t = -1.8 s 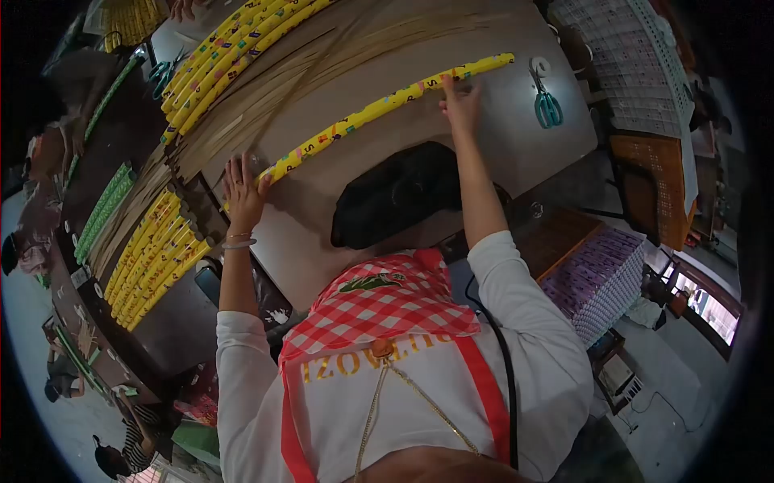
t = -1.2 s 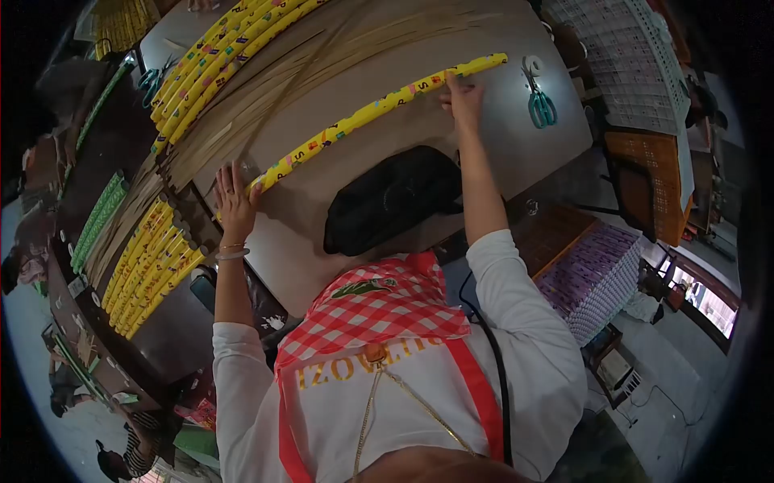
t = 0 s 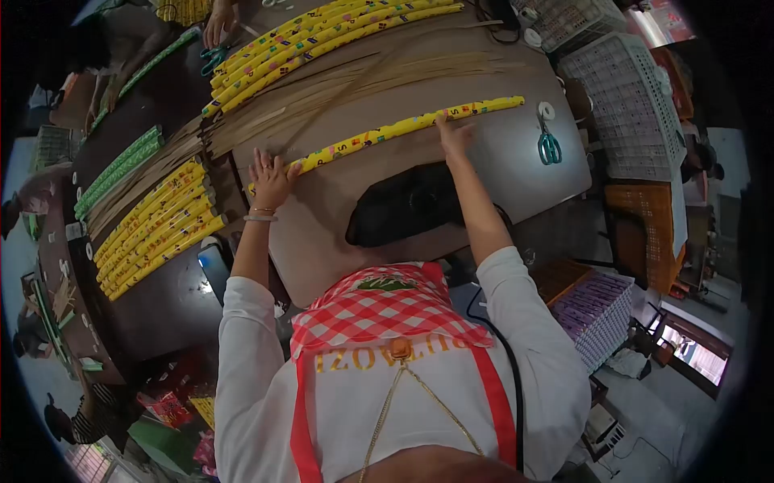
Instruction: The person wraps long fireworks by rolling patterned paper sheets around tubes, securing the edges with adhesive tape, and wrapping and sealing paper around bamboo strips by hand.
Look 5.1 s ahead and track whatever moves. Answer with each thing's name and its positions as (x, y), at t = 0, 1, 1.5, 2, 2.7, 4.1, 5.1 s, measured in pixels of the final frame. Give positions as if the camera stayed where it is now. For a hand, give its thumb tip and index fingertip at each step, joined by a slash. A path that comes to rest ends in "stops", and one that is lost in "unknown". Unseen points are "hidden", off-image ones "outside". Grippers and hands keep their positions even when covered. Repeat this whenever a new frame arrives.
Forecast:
yellow patterned paper-wrapped tube: (377, 134) (373, 138) (372, 138) (372, 140) (367, 141) (369, 144) (321, 175)
right hand: (427, 122)/(470, 121) (348, 174)/(353, 147) (343, 177)/(336, 152) (405, 139)/(409, 116) (370, 147)/(384, 117) (425, 161)/(419, 136) (350, 176)/(331, 161)

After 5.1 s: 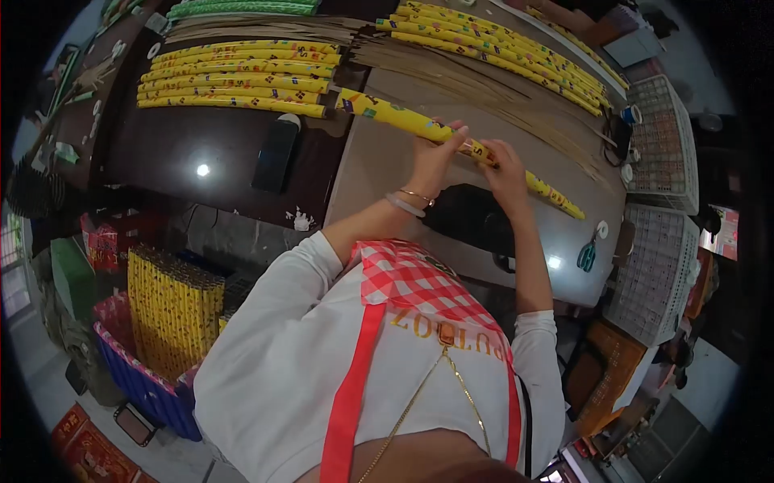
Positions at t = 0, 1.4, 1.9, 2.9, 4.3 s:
yellow patterned paper-wrapped tube: (467, 145) (513, 193) (576, 228) (610, 257) (569, 281)
left hand: (462, 131)/(442, 117) (346, 121)/(360, 108) (469, 173)/(436, 157) (617, 259)/(607, 249) (589, 286)/(572, 284)
right hand: (483, 164)/(483, 142) (560, 231)/(548, 224) (591, 234)/(592, 224) (629, 252)/(630, 236) (592, 279)/(584, 262)

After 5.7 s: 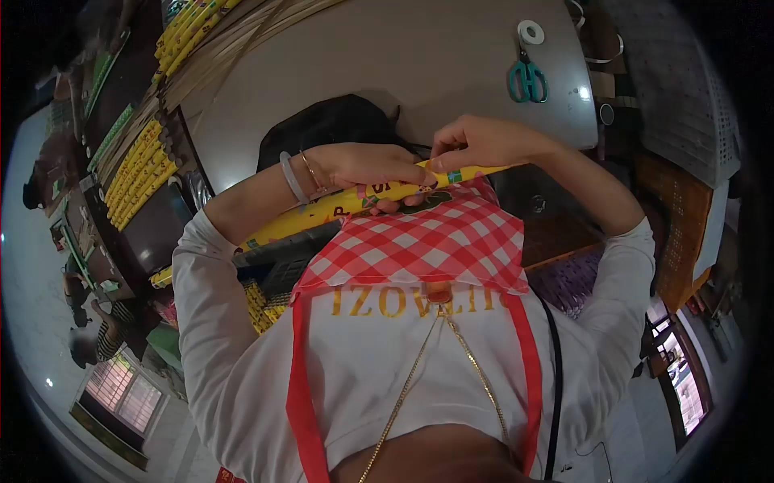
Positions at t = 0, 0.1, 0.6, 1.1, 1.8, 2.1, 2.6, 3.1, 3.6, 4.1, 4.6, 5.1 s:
yellow patterned paper-wrapped tube: (385, 190) (384, 191) (380, 193) (380, 195) (377, 171) (381, 128) (403, 112) (400, 110) (390, 119) (363, 150) (302, 203) (239, 239)
left hand: (435, 181)/(414, 200) (436, 181)/(415, 200) (431, 182)/(413, 199) (429, 187)/(409, 204) (429, 160)/(414, 169) (413, 125)/(420, 121) (435, 101)/(420, 113) (419, 109)/(405, 122) (410, 119)/(394, 136) (397, 134)/(391, 144) (364, 179)/(352, 195) (246, 201)/(259, 201)
right hand: (440, 168)/(441, 167) (439, 168)/(440, 168) (435, 162)/(441, 168) (436, 178)/(434, 174) (445, 140)/(422, 132) (407, 131)/(404, 116) (465, 56)/(501, 21) (479, 55)/(521, 16) (576, 44)/(536, 30) (512, 58)/(499, 55) (479, 105)/(473, 103) (264, 125)/(295, 62)

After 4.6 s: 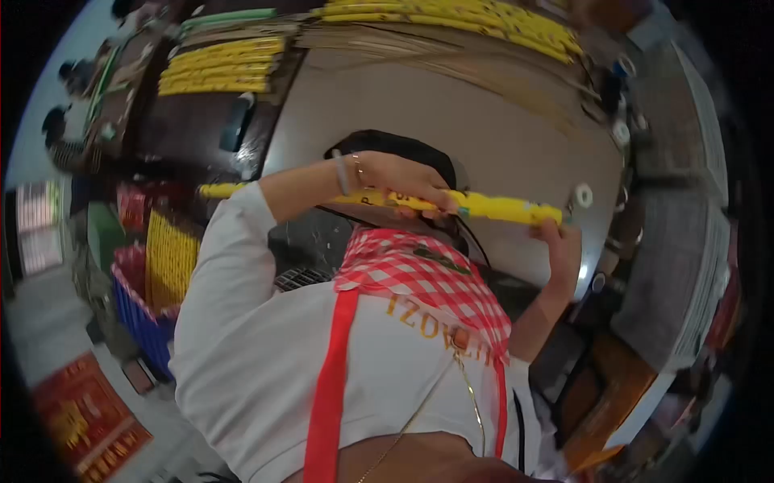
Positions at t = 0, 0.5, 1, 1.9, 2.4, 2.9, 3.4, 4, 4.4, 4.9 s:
yellow patterned paper-wrapped tube: (381, 197) (206, 188) (153, 129) (167, 88) (175, 76) (178, 79) (181, 74) (192, 76) (184, 71) (184, 69)
left hand: (453, 212)/(431, 218) (361, 158)/(355, 168) (244, 123)/(249, 136) (267, 85)/(280, 105) (285, 80)/(297, 102) (289, 80)/(297, 96) (281, 89)/(291, 114) (287, 95)/(289, 122) (282, 91)/(289, 120) (280, 91)/(284, 119)
right hand: (542, 218)/(534, 215) (418, 123)/(468, 107) (321, 77)/(321, 84) (301, 56)/(307, 63) (306, 51)/(335, 39) (294, 71)/(309, 63) (308, 54)/(327, 44) (308, 76)/(349, 45) (303, 82)/(347, 39) (300, 81)/(342, 43)

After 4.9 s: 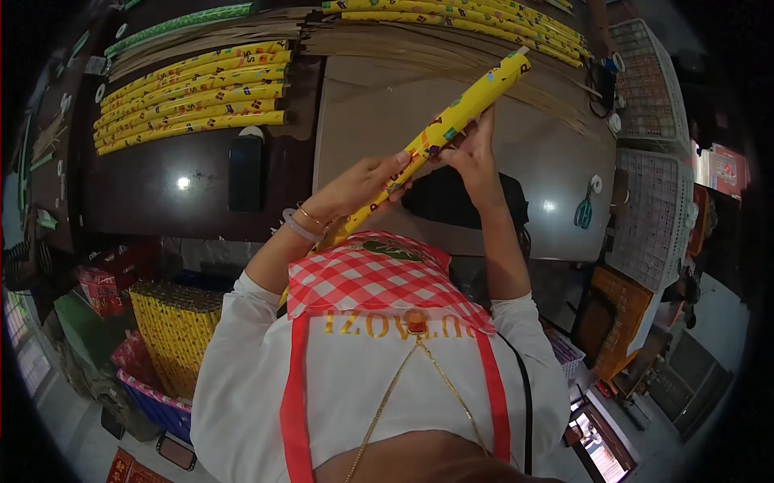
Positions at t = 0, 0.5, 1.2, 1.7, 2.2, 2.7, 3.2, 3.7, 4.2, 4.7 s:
yellow patterned paper-wrapped tube: (392, 179) (514, 152) (176, 241) (162, 89) (168, 65) (193, 55) (272, 49) stops
black fabric bag: (460, 199) (460, 199) (460, 199) (460, 199) (460, 199) (460, 199) (480, 201) (486, 193) (467, 184) (473, 187)
left hand: (408, 154)/(406, 188) (401, 158)/(403, 191) (343, 171)/(319, 165) (245, 73)/(241, 61) (224, 74)/(219, 58) (224, 58)/(225, 48) (442, 226)/(454, 176) (433, 208)/(436, 170) (369, 303)/(352, 303) (343, 324)/(349, 324)
right hand: (443, 144)/(484, 92) (449, 157)/(485, 100) (481, 123)/(476, 122) (363, 85)/(362, 86) (536, 157)/(532, 153) (558, 228)/(569, 228) (507, 233)/(526, 213) (519, 221)/(532, 202) (501, 216)/(486, 215) (483, 236)/(474, 231)

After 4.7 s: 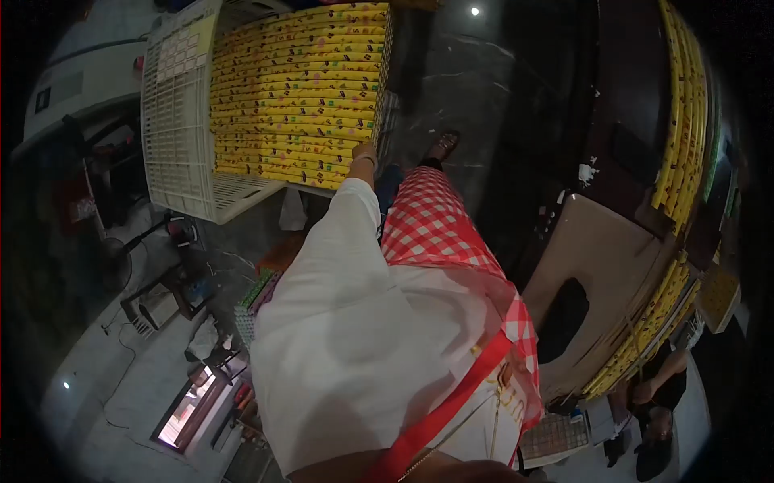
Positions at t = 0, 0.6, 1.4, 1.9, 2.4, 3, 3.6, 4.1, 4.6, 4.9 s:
yellow patterned tube with loose paper edge: (302, 144) (300, 132) (381, 123) (611, 320) (640, 361) (580, 353) (570, 330) (572, 318) (570, 319) (567, 332)
left hand: (372, 141)/(369, 147) (356, 135)/(357, 139) (429, 131)/(439, 119) (590, 375)/(600, 357) (553, 419)/(560, 410) (606, 345)/(610, 354) (609, 289)/(614, 298) (605, 286)/(611, 292) (604, 292)/(608, 296) (603, 295)/(607, 301)
right hand: (522, 331)/(527, 324) (530, 309)/(531, 299) (579, 339)/(584, 331) (583, 388)/(605, 390) (615, 388)/(623, 402) (556, 383)/(559, 386) (550, 361)/(556, 366) (544, 364)/(552, 366) (541, 364)/(549, 366) (540, 373)/(548, 374)

